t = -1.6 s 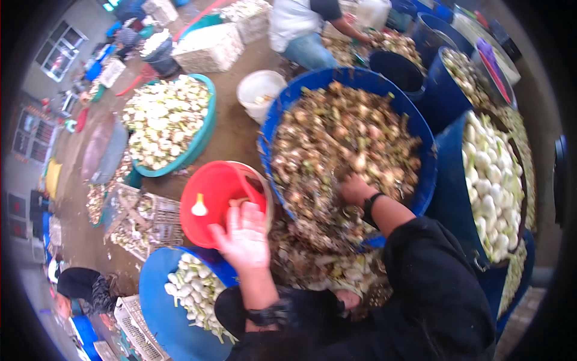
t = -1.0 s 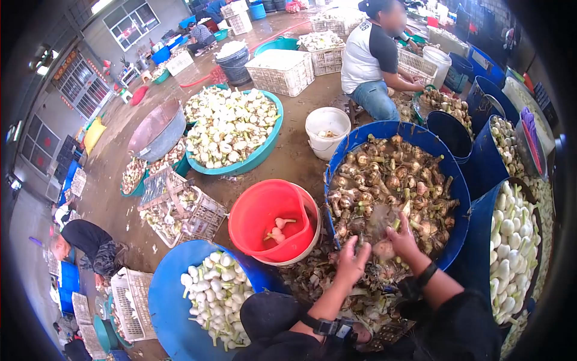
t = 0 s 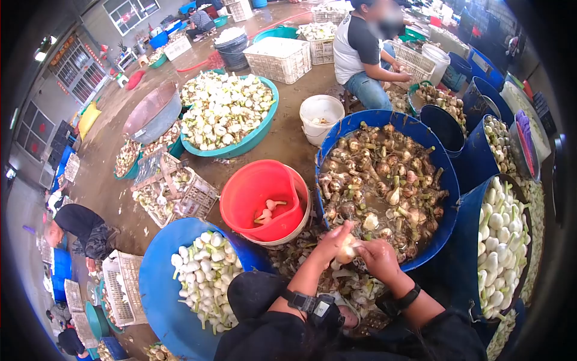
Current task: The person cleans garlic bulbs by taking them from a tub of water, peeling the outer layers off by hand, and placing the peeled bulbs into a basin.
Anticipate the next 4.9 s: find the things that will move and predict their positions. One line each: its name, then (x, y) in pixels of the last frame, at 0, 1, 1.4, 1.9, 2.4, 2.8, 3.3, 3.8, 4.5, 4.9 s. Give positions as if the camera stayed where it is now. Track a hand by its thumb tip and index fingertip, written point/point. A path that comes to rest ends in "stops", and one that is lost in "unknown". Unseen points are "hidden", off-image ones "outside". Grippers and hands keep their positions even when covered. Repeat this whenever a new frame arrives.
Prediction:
garlic bulb: (346, 249) (318, 221) (340, 241) (206, 254) hidden hidden hidden hidden hidden hidden
garlic bulb: (371, 221) (371, 221) (371, 221) (376, 216) (340, 228) (347, 241) (349, 244) (331, 227) (209, 256) hidden
left hand: (352, 224)/(356, 226) (303, 219)/(316, 216) (332, 222)/(340, 222) (213, 264)/(227, 250) (350, 223)/(335, 213) (351, 229)/(350, 226) (351, 234)/(352, 222) (333, 221)/(335, 220) (210, 260)/(223, 246) (345, 220)/(343, 224)
right hand: (360, 248)/(359, 247) (463, 233)/(443, 229) (357, 231)/(358, 218) (372, 218)/(378, 206) (347, 242)/(344, 229) (354, 256)/(358, 253) (358, 246)/(356, 248) (379, 246)/(370, 240) (395, 210)/(391, 213) (367, 220)/(368, 233)

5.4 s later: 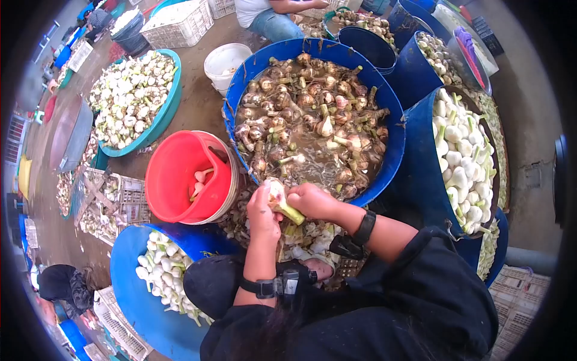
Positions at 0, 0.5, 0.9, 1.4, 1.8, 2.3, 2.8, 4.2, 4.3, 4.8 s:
garlic bulb: (278, 198) (279, 210) (307, 218) (238, 205) (153, 300) hidden hidden hidden hidden hidden
small garlic bulb: (296, 159) (296, 159) (296, 159) (296, 159) (294, 159) (263, 191) (280, 198) (275, 188) (276, 188) (265, 191)
left hand: (266, 180)/(274, 180) (257, 200)/(264, 188) (308, 233)/(306, 202) (222, 199)/(237, 194) (158, 251)/(165, 227) (260, 183)/(263, 180) (285, 192)/(284, 193) (282, 195)/(273, 196) (275, 196)/(268, 197) (253, 192)/(254, 194)
right hand: (288, 195)/(295, 203) (284, 205)/(281, 220) (308, 191)/(301, 201) (400, 174)/(378, 169) (296, 158)/(297, 154) (273, 181)/(270, 159) (295, 202)/(298, 204) (288, 194)/(293, 194) (296, 189)/(299, 192) (300, 192)/(303, 194)

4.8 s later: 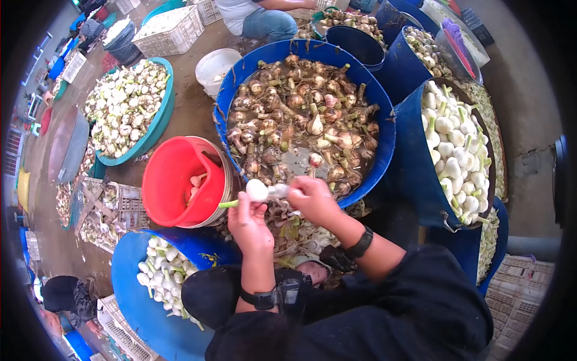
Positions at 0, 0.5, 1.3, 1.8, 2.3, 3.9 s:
small garlic bulb: (256, 190) (160, 177) hidden hidden hidden hidden
garlic bulb: hidden hidden (273, 196) (283, 199) (293, 194) (244, 200)
left hand: (243, 191)/(244, 194) (172, 205)/(194, 185) (275, 190)/(274, 190) (279, 192)/(280, 186) (287, 207)/(290, 187) (224, 192)/(236, 183)
right hand: (290, 189)/(292, 192) (306, 171)/(298, 170) (293, 201)/(295, 198) (292, 197)/(293, 200) (297, 178)/(289, 185) (331, 254)/(326, 248)

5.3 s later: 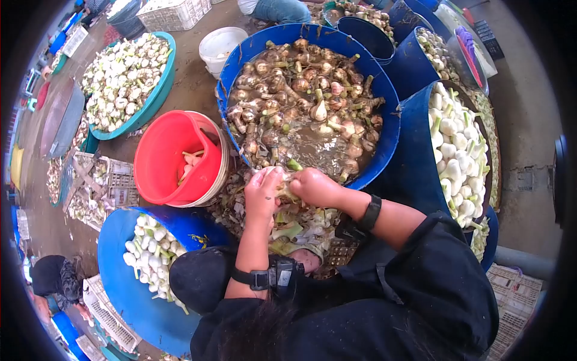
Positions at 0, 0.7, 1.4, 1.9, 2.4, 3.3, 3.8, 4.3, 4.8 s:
garlic bulb: (282, 183) (300, 171) (149, 240) hidden hidden hidden hidden hidden hidden
large garlic bulb: hidden hidden (311, 172) (302, 163) (277, 199) (295, 200) (258, 178) (273, 194) (158, 237)
left hand: (276, 168)/(277, 167) (293, 187)/(296, 176) (149, 229)/(148, 212) (247, 158)/(249, 157) (271, 176)/(274, 172) (299, 205)/(293, 169) (237, 175)/(243, 170) (285, 191)/(261, 189) (153, 242)/(162, 223)
right hand: (293, 184)/(295, 185) (305, 164)/(296, 165) (318, 206)/(311, 199) (292, 154)/(294, 145) (299, 198)/(295, 184) (305, 192)/(301, 190) (350, 157)/(340, 156) (296, 191)/(300, 195) (272, 191)/(260, 187)

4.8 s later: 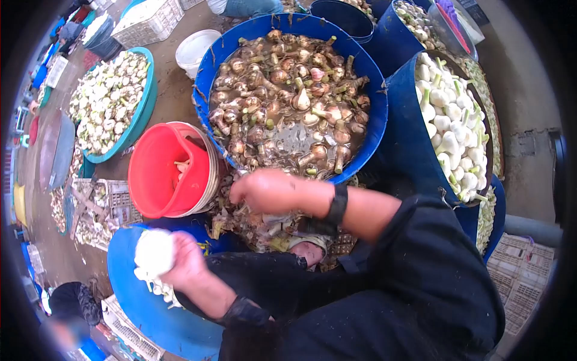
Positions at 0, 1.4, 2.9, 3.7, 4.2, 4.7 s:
garlic bulb: hidden (276, 197) (236, 183) (252, 193) (257, 190) (267, 181)
left hand: (151, 257)/(156, 238) (273, 179)/(265, 166) (216, 183)/(224, 184) (241, 181)/(239, 172) (230, 182)/(247, 173) (258, 188)/(255, 174)
right hand: (255, 192)/(244, 188) (280, 183)/(281, 180) (293, 189)/(297, 185) (263, 196)/(253, 170) (267, 185)/(266, 192) (289, 168)/(277, 175)

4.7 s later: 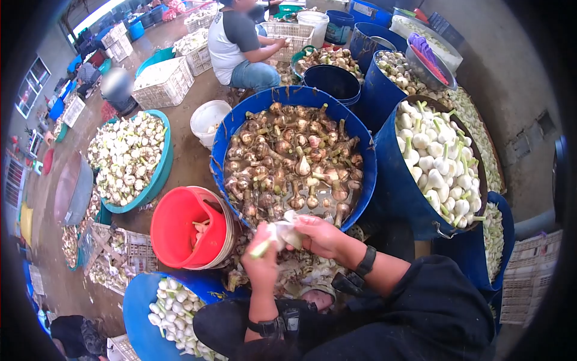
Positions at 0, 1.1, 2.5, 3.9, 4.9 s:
garlic bulb: (276, 235) (240, 246) hidden hidden hidden
small garlic bulb: hidden hidden (265, 235) (258, 234) (241, 241)
left hand: (269, 240)/(266, 229) (220, 245)/(232, 239) (260, 226)/(265, 229) (247, 232)/(248, 232) (223, 238)/(233, 238)
right hand: (292, 223)/(283, 229) (253, 254)/(261, 250) (274, 246)/(281, 244) (293, 242)/(294, 238) (252, 251)/(262, 247)

